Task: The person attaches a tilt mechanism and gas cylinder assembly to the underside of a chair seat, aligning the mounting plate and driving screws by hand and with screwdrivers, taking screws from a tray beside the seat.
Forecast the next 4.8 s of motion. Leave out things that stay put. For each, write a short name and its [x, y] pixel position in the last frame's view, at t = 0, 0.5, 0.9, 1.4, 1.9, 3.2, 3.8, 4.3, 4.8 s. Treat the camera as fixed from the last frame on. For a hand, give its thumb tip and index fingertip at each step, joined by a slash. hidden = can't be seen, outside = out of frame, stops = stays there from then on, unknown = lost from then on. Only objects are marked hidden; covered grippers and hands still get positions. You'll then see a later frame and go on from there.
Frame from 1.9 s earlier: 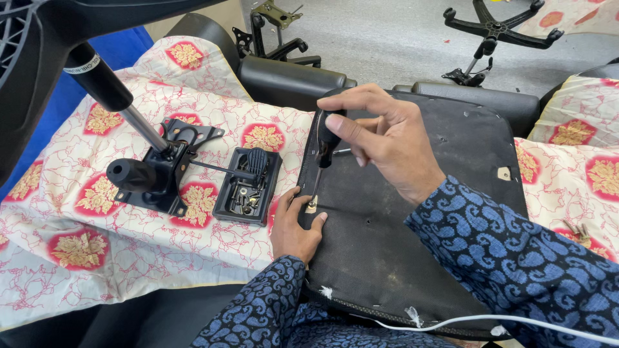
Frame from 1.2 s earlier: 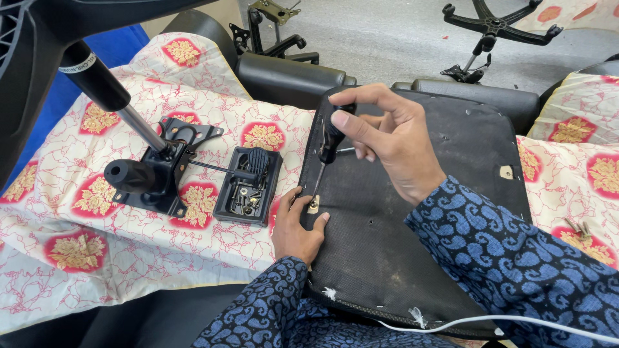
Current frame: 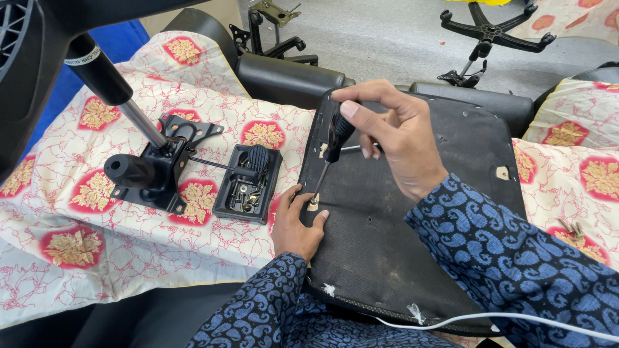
right hand: [349, 111]/[338, 102] [347, 113]/[341, 99] [340, 113]/[336, 99] [340, 109]/[341, 101] [338, 109]/[334, 96] [340, 112]/[336, 95] [358, 104]/[342, 86] [364, 102]/[344, 83] [367, 100]/[349, 81]

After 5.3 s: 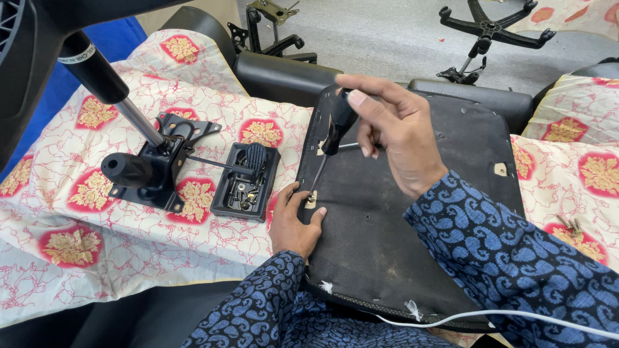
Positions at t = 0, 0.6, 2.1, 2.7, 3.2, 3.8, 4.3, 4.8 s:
right hand: [355, 98]/[339, 82] [349, 103]/[341, 84] [355, 99]/[343, 87] [351, 104]/[341, 88] [358, 105]/[341, 83] [349, 107]/[343, 94] [349, 107]/[349, 93] [353, 107]/[345, 90]

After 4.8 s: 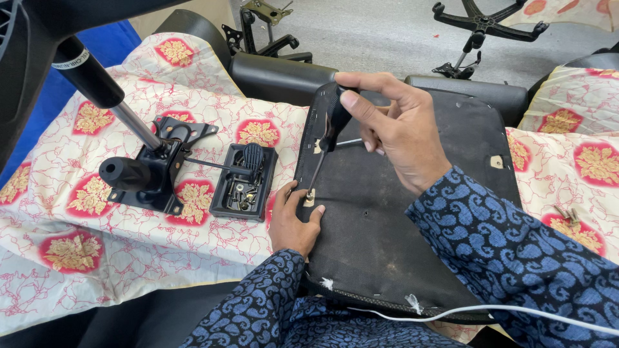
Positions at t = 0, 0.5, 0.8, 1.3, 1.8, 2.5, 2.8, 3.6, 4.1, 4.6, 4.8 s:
long black-handled screwdriver: [328, 139] [327, 136] [327, 139] [326, 139] [327, 138] [324, 136] [326, 137] [328, 139] [364, 139] [406, 174] [403, 179]
right hand: [348, 103]/[340, 86] [356, 94]/[341, 77] [343, 97]/[335, 82] [353, 96]/[337, 83] [353, 93]/[337, 81] [349, 91]/[336, 75] [340, 96]/[334, 84] [345, 101]/[339, 78] [403, 95]/[408, 77] [466, 164]/[466, 159] [449, 174]/[455, 171]

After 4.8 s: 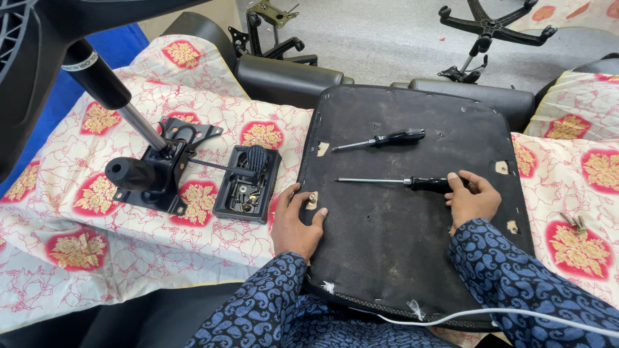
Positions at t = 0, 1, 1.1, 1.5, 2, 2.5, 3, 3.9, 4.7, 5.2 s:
right hand: [453, 177]/[459, 174] [309, 201]/[314, 195] [308, 200]/[312, 195] [314, 203]/[305, 193] [308, 201]/[301, 195] [309, 206]/[303, 199] [308, 210]/[306, 199] [306, 205]/[301, 197] [314, 209]/[307, 203] [311, 210]/[307, 205]

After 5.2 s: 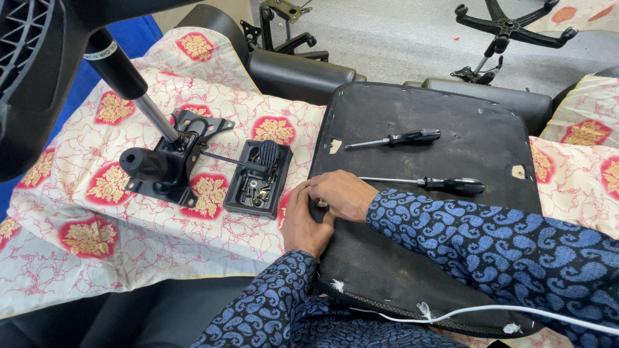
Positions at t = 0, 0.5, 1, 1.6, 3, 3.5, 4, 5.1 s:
short black-handled screwdriver: [393, 140] [393, 140] [393, 140] [393, 140] [393, 140] [391, 140] [403, 132] outside
left hand: [332, 212]/[315, 188] [334, 211]/[314, 187] [329, 205]/[316, 189] [324, 199]/[316, 185] [254, 184]/[249, 186] [321, 188]/[316, 177] [349, 196]/[347, 185] [482, 261]/[483, 244]
right hand: [324, 207]/[320, 202] [325, 202]/[316, 196] [319, 172]/[316, 166] [330, 163]/[324, 159] [399, 209]/[392, 202] [428, 156]/[424, 139] [426, 150]/[429, 135] outside

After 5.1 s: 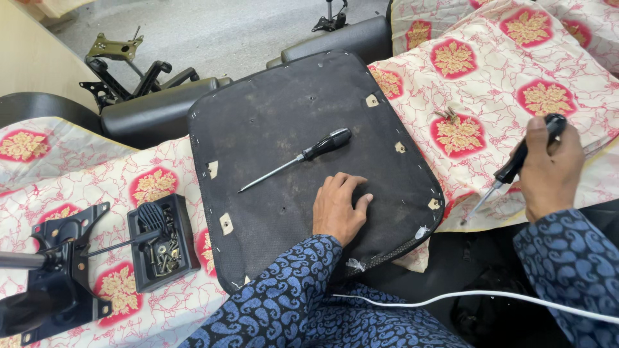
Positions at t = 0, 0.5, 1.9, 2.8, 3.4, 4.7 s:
long black-handled screwdriver: [301, 158] [301, 158] [490, 119] [486, 133] hidden hidden
short black-handled screwdriver: [513, 167] [469, 142] [468, 150] [468, 150] [468, 150] hidden
chair base with gas cylinder and tilt mechanism: [14, 260] [14, 260] [14, 260] [14, 260] outside outside
left hand: [368, 197]/[362, 183] [363, 191]/[358, 178] [407, 159]/[397, 152] [273, 170]/[260, 158] [59, 249]/[6, 282] outside
right hand: [534, 124]/[533, 138] [461, 122]/[482, 107] [485, 131]/[500, 136] [397, 121]/[402, 115] [211, 202]/[208, 197] [149, 216]/[150, 214]

